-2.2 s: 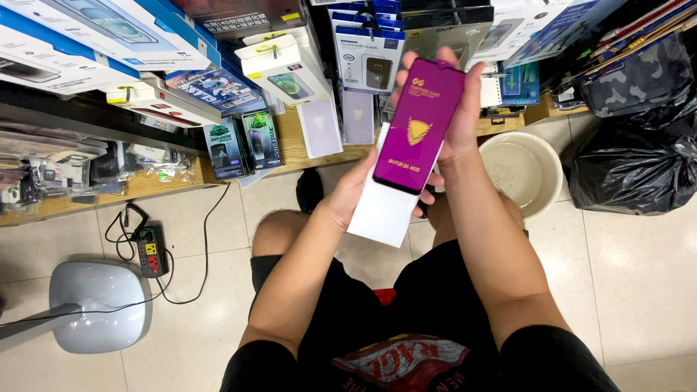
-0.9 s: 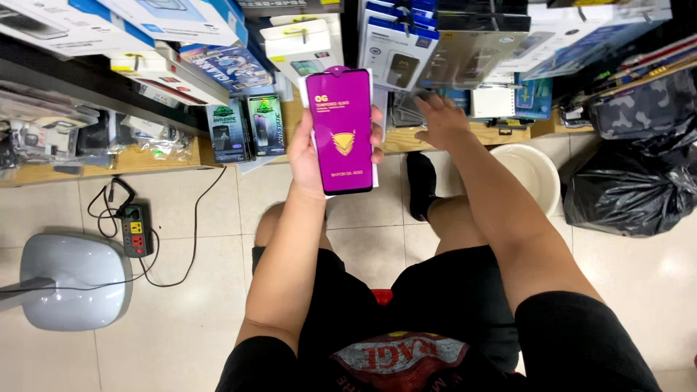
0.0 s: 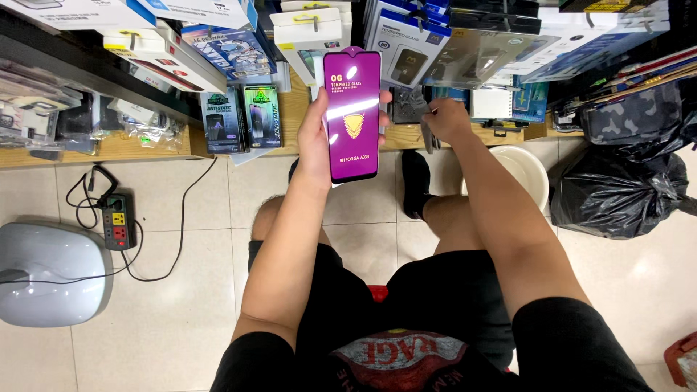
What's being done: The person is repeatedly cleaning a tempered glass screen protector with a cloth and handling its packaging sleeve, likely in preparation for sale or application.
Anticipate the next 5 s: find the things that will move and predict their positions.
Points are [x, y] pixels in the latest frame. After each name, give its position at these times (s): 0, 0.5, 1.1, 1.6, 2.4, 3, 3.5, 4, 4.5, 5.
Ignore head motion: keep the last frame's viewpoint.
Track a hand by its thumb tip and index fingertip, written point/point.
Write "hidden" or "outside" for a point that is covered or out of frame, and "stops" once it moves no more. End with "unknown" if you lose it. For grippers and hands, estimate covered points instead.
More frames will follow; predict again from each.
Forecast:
purple tempered glass screen protector: [353, 117] [349, 121] [353, 138] [335, 124] [336, 129] [335, 121] [356, 130] [355, 135] [360, 139] [360, 140]
white packaging sleeve: [347, 118] [340, 122] [322, 130] [312, 117] [311, 117] [314, 113] [339, 110] [337, 113] [345, 117] [344, 116]
gray cleaning cloth: [426, 122] [421, 117] [381, 127] [391, 120] [382, 139] [393, 145] [507, 198] [510, 236] [500, 237] [508, 240]
left hand: [324, 93]/[373, 87] [325, 93]/[368, 88] [387, 145]/[363, 109] [363, 139]/[345, 105] [356, 154]/[342, 107] [361, 144]/[345, 106] [376, 124]/[373, 107] [378, 128]/[368, 114] [385, 132]/[374, 117] [384, 134]/[374, 119]
right hand: [427, 113]/[430, 107] [433, 102]/[434, 102] [392, 139]/[390, 136] [434, 118]/[447, 94] [414, 133]/[414, 111] [414, 144]/[430, 145] [504, 181]/[530, 187] [537, 217]/[549, 206] [516, 247]/[541, 214] [526, 266]/[542, 237]

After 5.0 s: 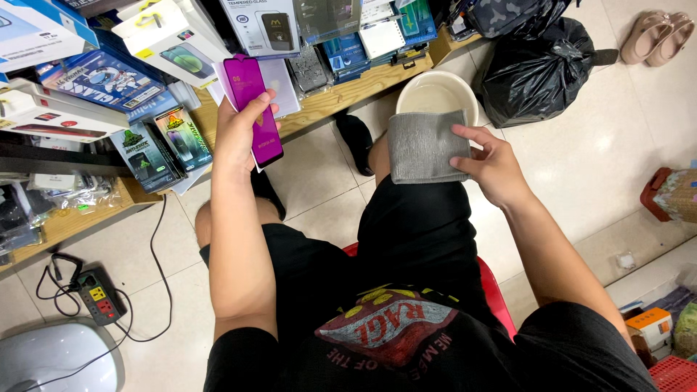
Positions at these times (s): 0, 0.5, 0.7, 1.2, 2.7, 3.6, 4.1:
purple tempered glass screen protector: [254, 112] [256, 113] [255, 113] [256, 111] [245, 101] [262, 110] [205, 98]
white packaging sleeve: [227, 96] [228, 96] [226, 96] [226, 96] [213, 95] [219, 89] [163, 97]
gray cleaning cloth: [428, 147] [431, 142] [420, 133] [415, 135] [298, 48] [245, 74] [247, 148]
left hand: [269, 97]/[259, 88] [272, 97]/[261, 89] [272, 97]/[260, 89] [273, 97]/[261, 88] [199, 76]/[258, 68] [227, 84]/[256, 69] [157, 85]/[202, 62]
right hand: [451, 162]/[455, 131] [439, 146]/[451, 122] [414, 160]/[432, 130] [393, 178]/[400, 147] [285, 44]/[290, 13] [241, 92]/[228, 79] [249, 168]/[230, 169]

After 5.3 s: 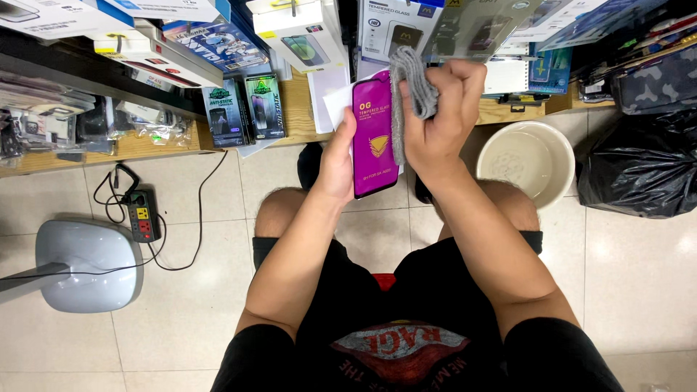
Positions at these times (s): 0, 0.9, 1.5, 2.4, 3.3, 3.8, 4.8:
purple tempered glass screen protector: [375, 136] [359, 128] [371, 150] [318, 113] [330, 95] [307, 107] [321, 112]
white packaging sleeve: [346, 114] [329, 108] [351, 125] [281, 96] [288, 85] [275, 105] [292, 110]
gray cleaning cloth: [412, 93] [393, 93] [383, 103] [360, 183] [349, 129] [338, 172] [359, 144]
left hand: [348, 112]/[383, 100] [331, 103]/[371, 90] [358, 116]/[380, 99] [274, 83]/[330, 67] [298, 88]/[345, 77] [258, 83]/[316, 58] [275, 87]/[329, 67]
right hand: [409, 82]/[428, 77] [392, 86]/[404, 80] [385, 88]/[395, 78] [360, 187]/[366, 165] [334, 158]/[314, 147] [325, 197]/[314, 194] [354, 132]/[364, 125]

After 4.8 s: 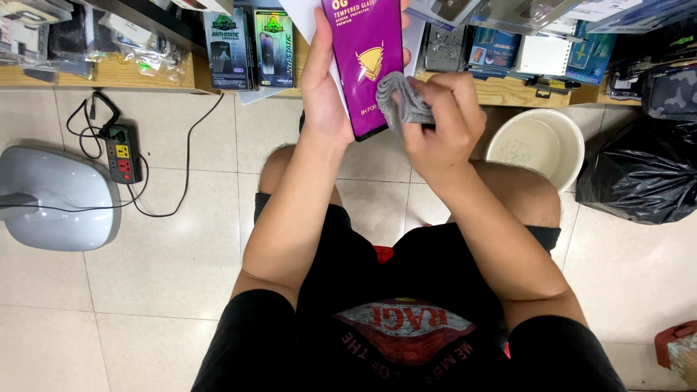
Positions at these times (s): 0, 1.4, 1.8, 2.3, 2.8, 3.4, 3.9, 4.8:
purple tempered glass screen protector: [367, 57] [390, 120] [370, 30] [330, 33] [411, 85] [414, 94] [382, 67] [335, 47]
white packaging sleeve: [332, 49] [372, 58] [322, 12] [326, 25] [391, 62] [392, 67] [377, 48] [360, 50]
gray cleaning cloth: [404, 102] [430, 32] [391, 77] [390, 125] [470, 86] [459, 100] [431, 117] [416, 145]
left hand: [318, 14]/outside [384, 49]/[416, 34] [327, 10]/outside outside [388, 22]/[439, 44] [395, 30]/[444, 52] [351, 13]/[378, 27] outside
right hand: [401, 88]/[413, 81] [389, 77]/[397, 32] [354, 128]/[348, 104] [389, 155]/[381, 132] [512, 44]/[498, 3] [471, 68]/[481, 14] [421, 107]/[421, 60] [398, 160]/[394, 107]

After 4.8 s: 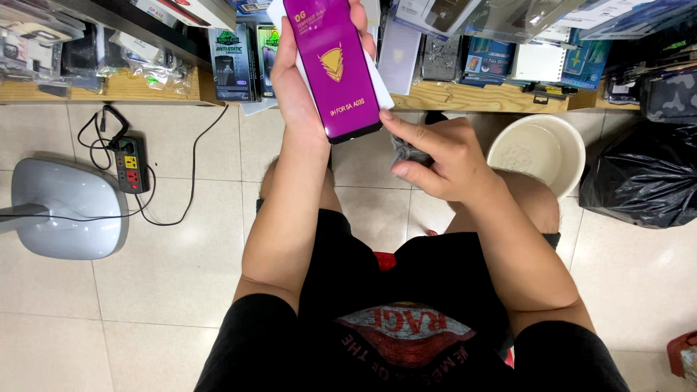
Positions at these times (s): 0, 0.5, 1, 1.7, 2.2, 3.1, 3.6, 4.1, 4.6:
purple tempered glass screen protector: [330, 61] [329, 55] [335, 60] [327, 55] [346, 63] [404, 100] [420, 115] [422, 105] [418, 106]
white packaging sleeve: [354, 63] [332, 63] [332, 71] [320, 72] [324, 69] [387, 96] [407, 94] [414, 84] [398, 77]
gray cleaning cloth: [409, 152] [402, 141] [379, 161] [402, 142] [395, 172] [426, 145] [451, 129] [451, 139] [460, 130]
left hand: [289, 17]/outside [267, 32]/outside [275, 37]/[329, 15] [269, 31]/[315, 4] [298, 28]/[355, 4] [383, 62]/[420, 24] [440, 111]/[440, 42] [442, 113]/[430, 22] [410, 97]/[438, 32]
right hand: [393, 167]/[388, 117] [376, 152]/[392, 95] [349, 169]/[352, 120] [376, 155]/[387, 104] [365, 185]/[357, 144] [394, 159]/[393, 112] [422, 141]/[435, 77] [441, 133]/[451, 52] [458, 113]/[474, 35]

